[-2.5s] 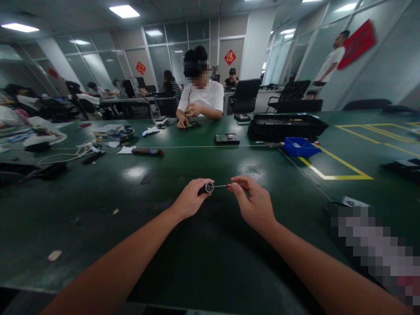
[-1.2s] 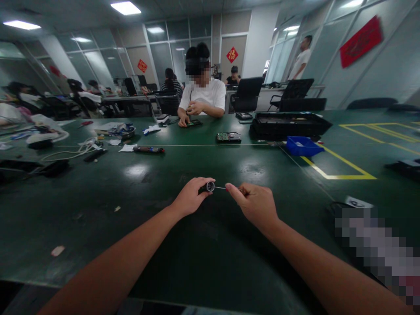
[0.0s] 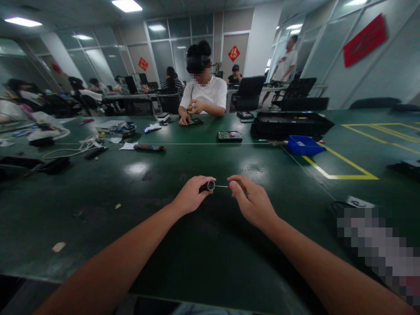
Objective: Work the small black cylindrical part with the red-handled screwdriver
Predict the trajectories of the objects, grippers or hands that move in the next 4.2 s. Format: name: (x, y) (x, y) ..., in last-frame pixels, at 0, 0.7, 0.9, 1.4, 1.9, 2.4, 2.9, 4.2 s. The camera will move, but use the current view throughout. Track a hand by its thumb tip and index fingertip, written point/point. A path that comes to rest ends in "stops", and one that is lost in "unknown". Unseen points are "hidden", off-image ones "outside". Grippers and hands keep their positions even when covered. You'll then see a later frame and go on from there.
right hand: (232, 183)/(227, 182) (230, 184)/(230, 175) (231, 182)/(229, 178) (232, 185)/(229, 177) (240, 173)/(236, 176) (243, 172)/(239, 177) (234, 179)/(232, 180) (238, 178)/(236, 180)

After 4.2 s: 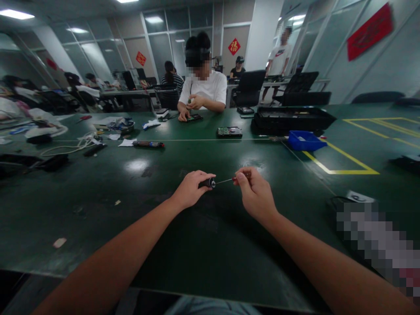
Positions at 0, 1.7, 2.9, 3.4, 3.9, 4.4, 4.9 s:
small black cylindrical part: (207, 183) (173, 165) hidden hidden hidden (139, 169) (203, 176)
left hand: (210, 186)/(216, 176) (177, 151)/(180, 156) unknown

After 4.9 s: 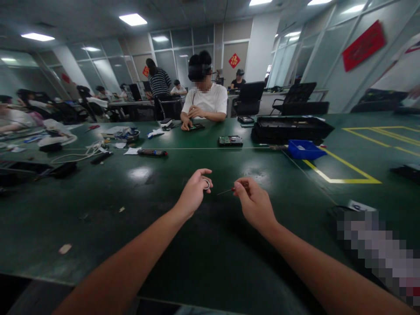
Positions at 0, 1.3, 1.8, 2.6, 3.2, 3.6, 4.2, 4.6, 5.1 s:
left hand: (207, 182)/(211, 172) (213, 194)/(218, 182) stops
right hand: (236, 183)/(234, 186) (232, 185)/(238, 195) (231, 190)/(229, 183) (241, 178)/(237, 181) (241, 178)/(237, 181) (240, 178)/(237, 181) (232, 187)/(228, 186) (234, 187)/(230, 186) (244, 175)/(238, 181)

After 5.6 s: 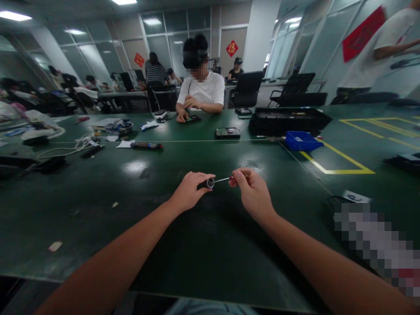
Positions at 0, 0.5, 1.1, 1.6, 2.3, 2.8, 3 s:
small round metal insert: (211, 183) (210, 182) (209, 181) (209, 182) (211, 185) (210, 194) (210, 194)
left hand: (211, 189)/(216, 176) (211, 189)/(215, 176) (210, 188)/(214, 176) (209, 186)/(215, 176) (209, 189)/(216, 178) (208, 187)/(211, 176) (207, 181)/(207, 171)

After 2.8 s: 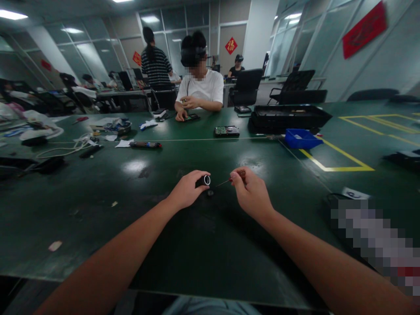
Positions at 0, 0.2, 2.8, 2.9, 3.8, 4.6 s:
small black cylindrical part: (203, 180) (200, 176) hidden hidden (46, 187) (192, 173)

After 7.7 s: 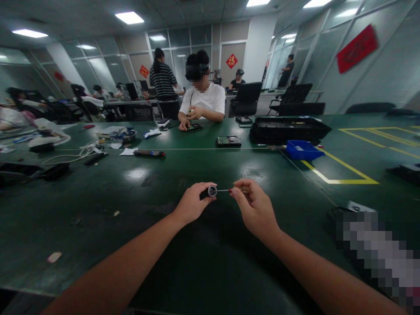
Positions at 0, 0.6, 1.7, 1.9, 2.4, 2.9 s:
left hand: (215, 197)/(217, 186) (214, 197)/(217, 185) (214, 198)/(216, 187) (213, 196)/(215, 183) (212, 191)/(211, 188) (214, 198)/(213, 196)
right hand: (234, 189)/(233, 184) (243, 180)/(240, 183) (241, 184)/(238, 188) stops

